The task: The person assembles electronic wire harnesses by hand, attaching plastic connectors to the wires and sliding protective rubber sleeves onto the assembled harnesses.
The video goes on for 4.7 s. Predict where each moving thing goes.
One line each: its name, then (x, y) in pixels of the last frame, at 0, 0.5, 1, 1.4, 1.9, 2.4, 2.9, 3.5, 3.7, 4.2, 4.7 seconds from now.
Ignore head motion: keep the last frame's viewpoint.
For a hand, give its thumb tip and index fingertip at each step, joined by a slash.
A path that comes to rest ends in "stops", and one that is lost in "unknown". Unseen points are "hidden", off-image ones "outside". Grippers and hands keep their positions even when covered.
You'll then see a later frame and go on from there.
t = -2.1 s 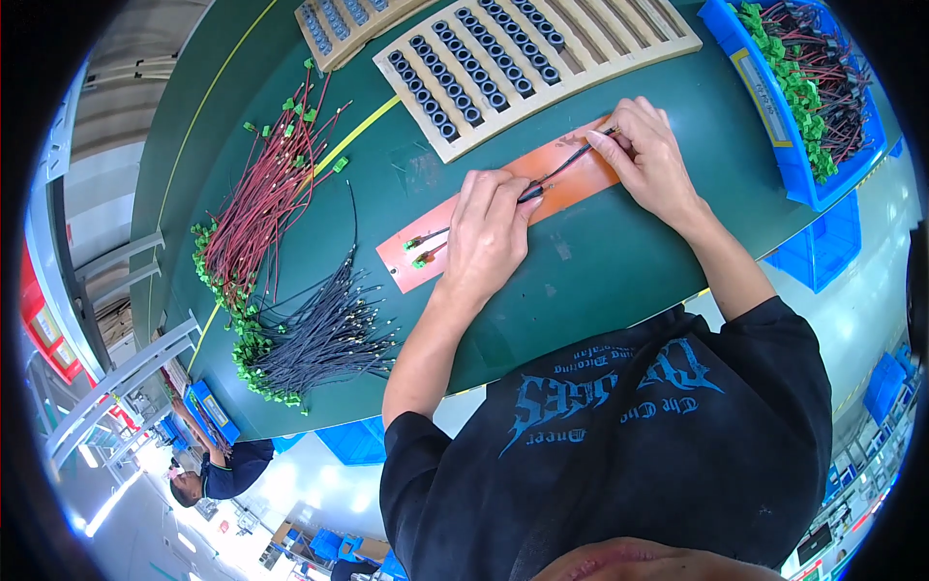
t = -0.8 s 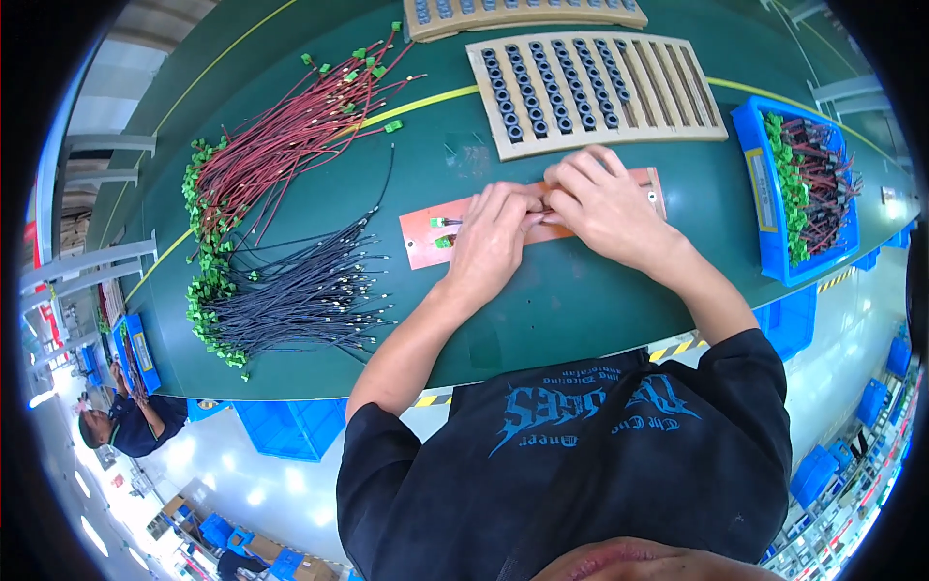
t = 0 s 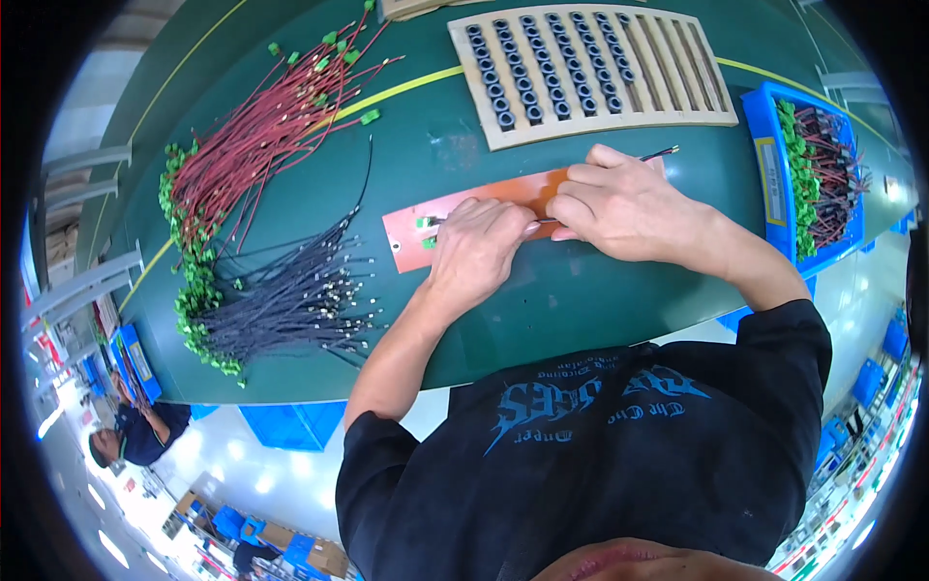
red and black wire harness with black sleeve and green connectors: (543, 222) (564, 208) (568, 202) (568, 201) (564, 202) (553, 202) (557, 211) (563, 225) (559, 214) (552, 211) (560, 218)
left hand: (531, 228)/(524, 224) (550, 222)/(553, 197) (379, 172)/(379, 155) (434, 231)/(429, 200) (562, 214)/(558, 193) (558, 212)/(552, 198) (569, 217)/(566, 194) (569, 240)/(576, 217) (565, 227)/(570, 196) (564, 228)/(562, 196) (569, 231)/(575, 200)
right hand: (568, 226)/(585, 210) (615, 199)/(618, 191) (621, 187)/(628, 178) (621, 183)/(628, 173) (629, 175)/(634, 161) (670, 190)/(660, 182) (636, 169)/(613, 167) (639, 169)/(613, 173) (642, 160)/(615, 152) (630, 163)/(604, 157) (638, 166)/(609, 161)

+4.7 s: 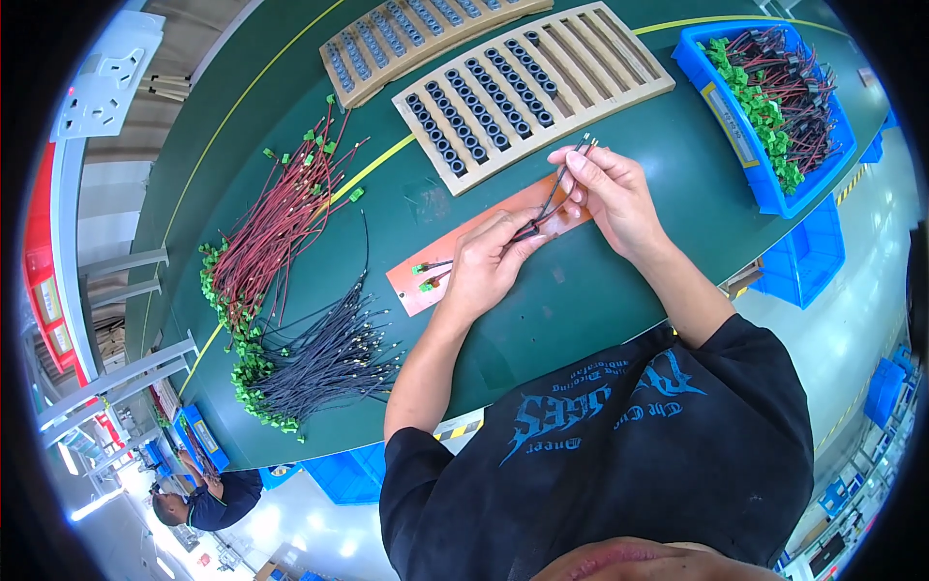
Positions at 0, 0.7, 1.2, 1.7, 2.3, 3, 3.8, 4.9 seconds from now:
red and black wire harness with black sleeve and green connectors: (525, 229) (517, 222) (519, 224) (518, 224) (525, 220) (528, 205) (523, 214) (539, 236)
left hand: (541, 240)/(539, 210) (531, 230)/(526, 205) (538, 230)/(530, 208) (537, 230)/(528, 205) (532, 230)/(523, 199) (423, 276)/(423, 260) (454, 266)/(448, 257) (534, 259)/(540, 254)
right hand: (576, 159)/(551, 164) (579, 160)/(558, 153) (569, 162)/(554, 163) (588, 150)/(565, 148) (553, 194)/(544, 189) (558, 180)/(551, 179) (563, 177)/(549, 179) (543, 220)/(526, 221)

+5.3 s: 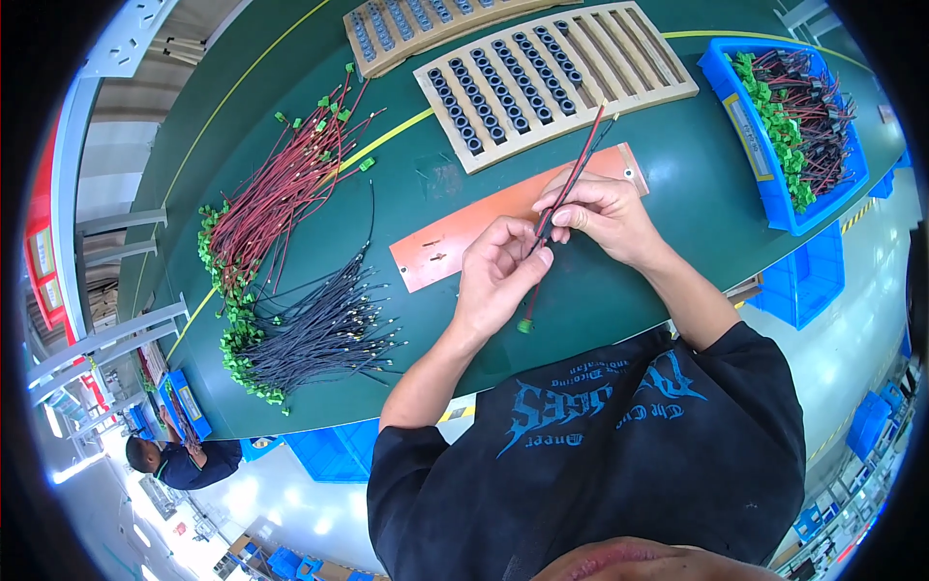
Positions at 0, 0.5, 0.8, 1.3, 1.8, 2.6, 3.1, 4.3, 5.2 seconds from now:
red and black wire harness with black sleeve and green connectors: (546, 227) (540, 220) (534, 221) (534, 219) (530, 218) (553, 210) (531, 224) (524, 219) (525, 230)
left hand: (547, 243)/(540, 233) (552, 230)/(537, 204) (549, 226)/(534, 199) (548, 226)/(534, 196) (544, 223)/(532, 194) (538, 236)/(540, 201) (553, 234)/(531, 196) (543, 227)/(531, 197) (551, 236)/(539, 213)
right hand: (553, 215)/(537, 207) (564, 189)/(542, 189) (565, 184)/(555, 193) (568, 179)/(567, 191) (566, 182)/(563, 192) (565, 185)/(557, 188) (549, 205)/(549, 202) (568, 193)/(555, 195) (611, 165)/(586, 198)

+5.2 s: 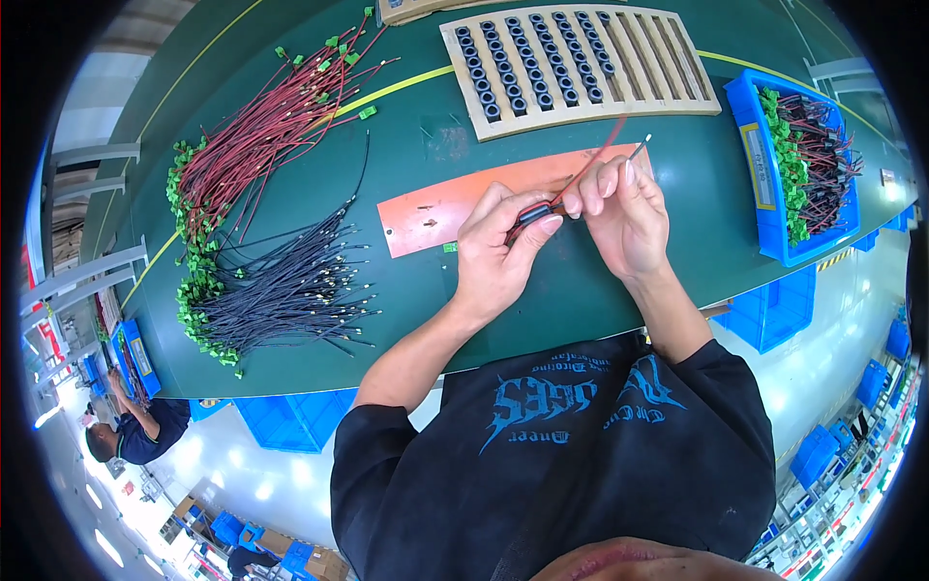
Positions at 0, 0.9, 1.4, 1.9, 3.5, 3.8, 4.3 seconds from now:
red and black wire harness with black sleeve and green connectors: (534, 214) (571, 239) (560, 231) (572, 252) (567, 254) (549, 239) (566, 235)
left hand: (557, 224)/(549, 198) (560, 237)/(577, 217) (558, 234)/(567, 211) (571, 264)/(579, 236) (575, 263)/(585, 244) (561, 242)/(569, 225) (560, 239)/(561, 236)
right hand: (635, 165)/(605, 193) (618, 153)/(583, 148) (580, 177)/(561, 162) (607, 158)/(576, 157) (601, 159)/(560, 168) (604, 158)/(563, 164) (609, 161)/(580, 182)

